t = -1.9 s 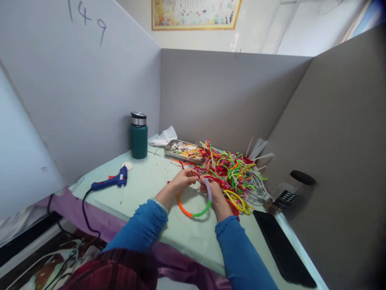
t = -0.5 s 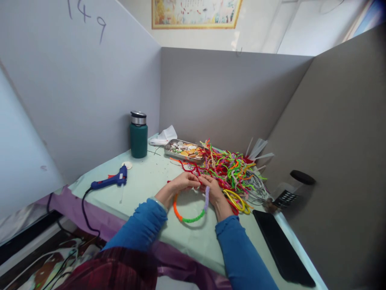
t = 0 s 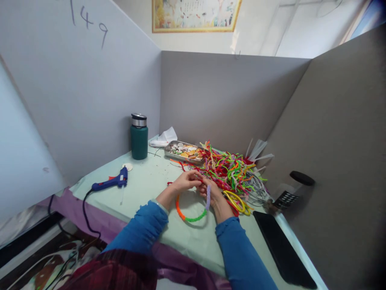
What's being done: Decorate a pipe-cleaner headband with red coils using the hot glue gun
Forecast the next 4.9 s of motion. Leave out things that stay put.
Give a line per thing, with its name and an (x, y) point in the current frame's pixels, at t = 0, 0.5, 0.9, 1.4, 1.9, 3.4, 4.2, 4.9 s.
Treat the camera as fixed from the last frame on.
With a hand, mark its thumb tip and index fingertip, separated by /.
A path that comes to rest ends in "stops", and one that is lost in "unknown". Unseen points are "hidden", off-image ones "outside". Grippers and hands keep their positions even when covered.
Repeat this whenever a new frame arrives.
multicolored pipe-cleaner headband: (193, 205) (196, 198) (192, 199) (194, 207) (196, 202) (196, 204) (196, 195) (197, 196)
left hand: (203, 183)/(202, 180) (199, 176)/(197, 178) (199, 181)/(197, 184) (202, 185)/(199, 188) (200, 179)/(199, 178) (200, 183)/(201, 178) (197, 178)/(196, 177) (200, 179)/(199, 179)

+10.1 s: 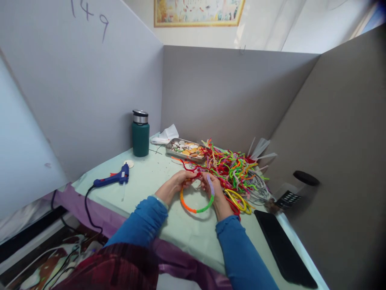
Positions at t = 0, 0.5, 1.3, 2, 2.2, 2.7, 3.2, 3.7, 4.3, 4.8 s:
multicolored pipe-cleaner headband: (197, 197) (194, 198) (194, 182) (191, 167) (190, 167) (193, 169) (193, 169) (193, 168) (188, 186) (188, 191)
right hand: (205, 174)/(202, 174) (203, 174)/(200, 176) (206, 173)/(205, 172) (203, 174)/(203, 174) (200, 177)/(200, 178) (200, 177)/(200, 177) (202, 177)/(201, 179) (200, 177)/(200, 180) (209, 175)/(206, 175) (219, 178)/(218, 177)

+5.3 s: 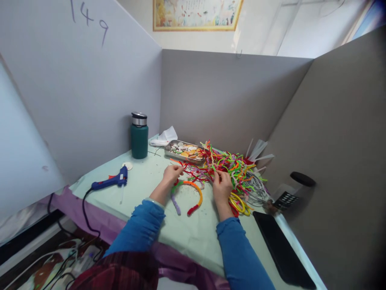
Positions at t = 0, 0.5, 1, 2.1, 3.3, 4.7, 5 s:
pale yellow pipe cleaner: hidden hidden (215, 159) (213, 158) (182, 156) (166, 156) (167, 157)
yellow-handled scissors: (237, 202) (237, 202) (237, 202) (237, 202) (237, 202) (229, 196) (220, 192)
red-handled scissors: (230, 207) (230, 207) (230, 207) (230, 207) (230, 207) (230, 207) (218, 200)
green pipe cleaner: (215, 168) (207, 170) (193, 167) (181, 169) hidden (177, 174) (177, 174)
left hand: (183, 168)/(183, 172) (184, 172)/(184, 176) (192, 172)/(191, 170) (179, 164)/(173, 157) (187, 164)/(186, 164) (167, 159)/(166, 159) (169, 159)/(168, 159)
right hand: (218, 173)/(216, 173) (210, 174)/(207, 173) (191, 182)/(189, 179) (213, 170)/(213, 165) (194, 182)/(190, 180) (234, 200)/(236, 202) (221, 198)/(225, 200)

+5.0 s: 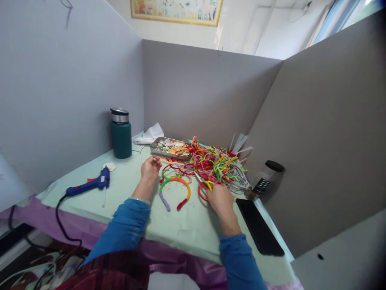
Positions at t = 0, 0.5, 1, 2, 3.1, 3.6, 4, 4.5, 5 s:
pale yellow pipe cleaner: (152, 155) (154, 155) (149, 153) (145, 147) (152, 162) stops
yellow-handled scissors: (206, 184) (206, 193) stops
tangled bunch of colorful pipe cleaners: (212, 162) (212, 162) (212, 162) (212, 162) (212, 162) (205, 153) (200, 148) (196, 145) (202, 152)
left hand: (155, 157)/(154, 157) (156, 158)/(156, 157) (152, 154)/(153, 154) (148, 153)/(151, 152) (182, 173)/(182, 175) (196, 158)/(197, 159) (191, 149)/(191, 150) (191, 146)/(192, 145) (190, 149)/(190, 149)
right hand: (207, 190)/(211, 192) (224, 193)/(225, 196) (223, 191)/(221, 191) (220, 171)/(218, 170) (213, 174)/(211, 168) (214, 164)/(217, 153) (188, 167)/(184, 156) (208, 145)/(202, 134) (225, 148)/(222, 147)

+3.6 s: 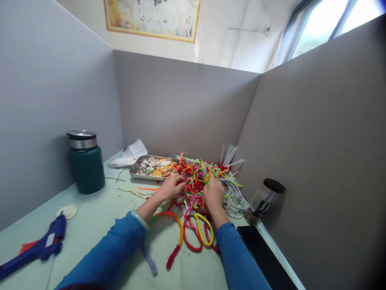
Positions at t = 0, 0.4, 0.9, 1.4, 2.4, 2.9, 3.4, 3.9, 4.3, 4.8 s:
tangled bunch of colorful pipe cleaners: (197, 176) (191, 173) (185, 168) (193, 174) (189, 174) (193, 176) stops
red pipe cleaner: hidden hidden hidden hidden hidden (204, 176) (234, 184) hidden hidden hidden
pink pipe cleaner: hidden hidden (190, 212) (190, 212) (190, 212) (190, 212) (190, 212) (188, 210) (183, 198) (191, 203)
left hand: (187, 183)/(188, 183) (181, 171)/(181, 173) (179, 168)/(180, 166) (179, 171)/(179, 171) (166, 173)/(166, 173) (171, 182)/(171, 182) (177, 202)/(177, 202) (188, 215)/(184, 219) (184, 204)/(179, 207) (192, 214)/(188, 216)
right hand: (208, 186)/(210, 173) (178, 196)/(173, 183) (199, 165)/(191, 153) (218, 166)/(215, 164) (193, 185)/(195, 186) (214, 176)/(213, 178) (234, 188)/(233, 186) (221, 188)/(219, 183) (211, 194)/(207, 195) (193, 199)/(194, 204)

